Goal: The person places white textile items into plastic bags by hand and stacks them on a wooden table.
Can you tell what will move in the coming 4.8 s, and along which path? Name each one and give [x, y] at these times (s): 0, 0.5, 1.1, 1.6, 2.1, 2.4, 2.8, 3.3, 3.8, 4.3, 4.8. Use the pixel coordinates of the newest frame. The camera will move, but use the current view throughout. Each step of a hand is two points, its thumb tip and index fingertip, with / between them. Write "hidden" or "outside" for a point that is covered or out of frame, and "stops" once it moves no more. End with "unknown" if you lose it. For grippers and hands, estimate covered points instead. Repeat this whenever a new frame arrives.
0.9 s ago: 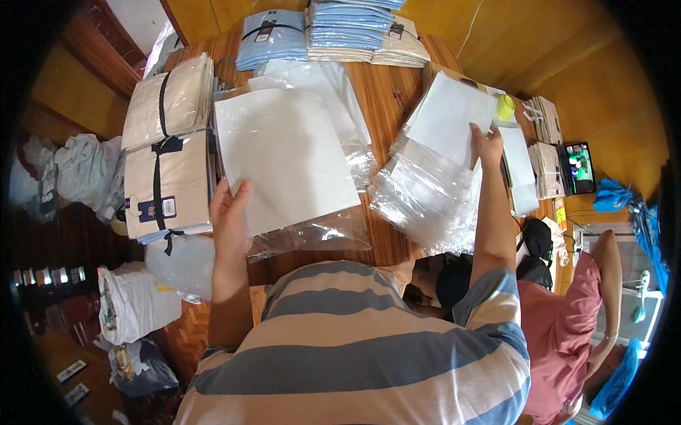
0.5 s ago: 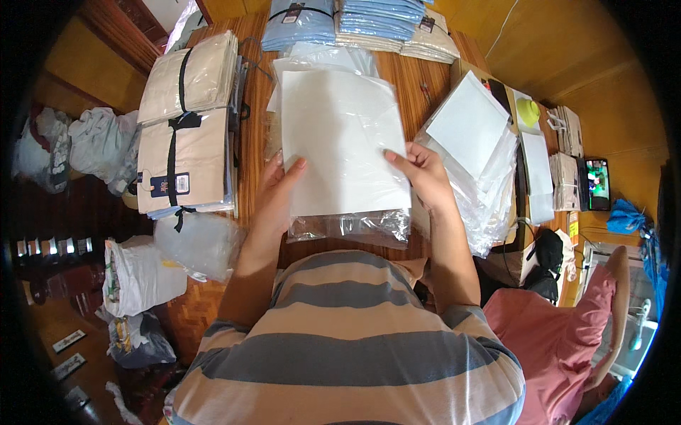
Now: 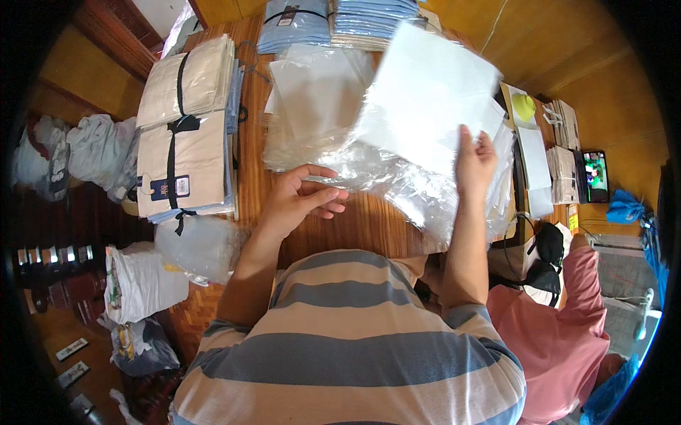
white sheet in clear plastic bag: [419, 117] [465, 134] [450, 118] [484, 124] [457, 142] [462, 141] [462, 141] [462, 141] hidden hidden hidden
white sheet in clear plastic bag: [317, 106] [317, 106] [317, 106] [317, 106] [318, 108] [322, 110] [325, 107] [327, 104] [429, 102] [456, 135] [471, 123]
white sheet in clear plastic bag: hidden hidden hidden hidden hidden hidden hidden hidden [312, 127] [336, 123] [386, 130]
left hand: [333, 188]/[334, 175] [353, 159]/[350, 142] [375, 119]/[379, 123] [329, 133]/[325, 131] [282, 121]/[270, 120] [285, 124]/[277, 122] [297, 127]/[287, 121] [282, 123]/[289, 117] [277, 138]/[278, 127] [290, 144]/[291, 127] [324, 145]/[323, 132]
right hand: [468, 130]/[468, 132] [510, 133]/[505, 131] [500, 136]/[494, 132] [517, 142]/[514, 143] [481, 142]/[500, 137] [359, 111]/[382, 106] [358, 110]/[378, 101] [381, 106]/[377, 114] [471, 120]/[465, 133] [475, 142]/[496, 138] [435, 142]/[434, 144]

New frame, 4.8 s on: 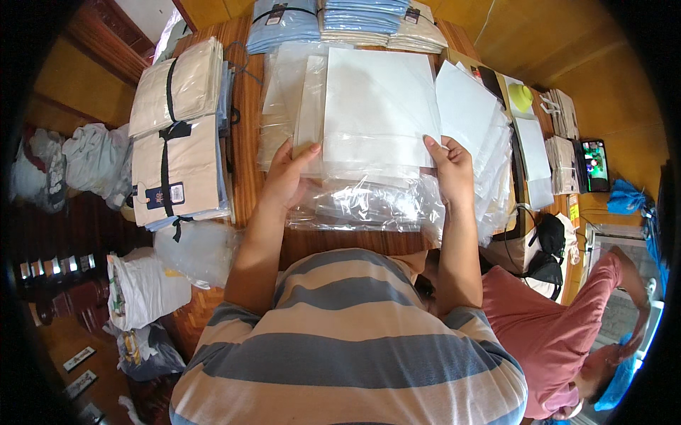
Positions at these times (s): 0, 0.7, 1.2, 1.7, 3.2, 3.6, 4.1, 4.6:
white sheet in clear plastic bag: [378, 127] [458, 122] [459, 111] hidden hidden hidden hidden hidden
white sheet in clear plastic bag: hidden [316, 122] [363, 120] [459, 121] hidden hidden hidden hidden
white sheet in clear plastic bag: hidden hidden hidden [294, 127] [457, 133] stops
white sheet in clear plastic bag: hidden hidden hidden [352, 96] [322, 102] [312, 110] [326, 103] [330, 103]
left hand: [316, 146]/[315, 132] [275, 140]/[274, 128] [304, 137]/[303, 130] [253, 144]/[253, 135] [288, 104]/[273, 96] [280, 111]/[257, 99] [287, 114]/[273, 109] [288, 118]/[278, 110]
right hand: [429, 137]/[428, 139] [488, 134]/[508, 136] [412, 121]/[419, 138] [486, 130]/[490, 140] [362, 112]/[377, 103] [338, 114]/[357, 98] [354, 115]/[373, 111] [352, 117]/[373, 107]

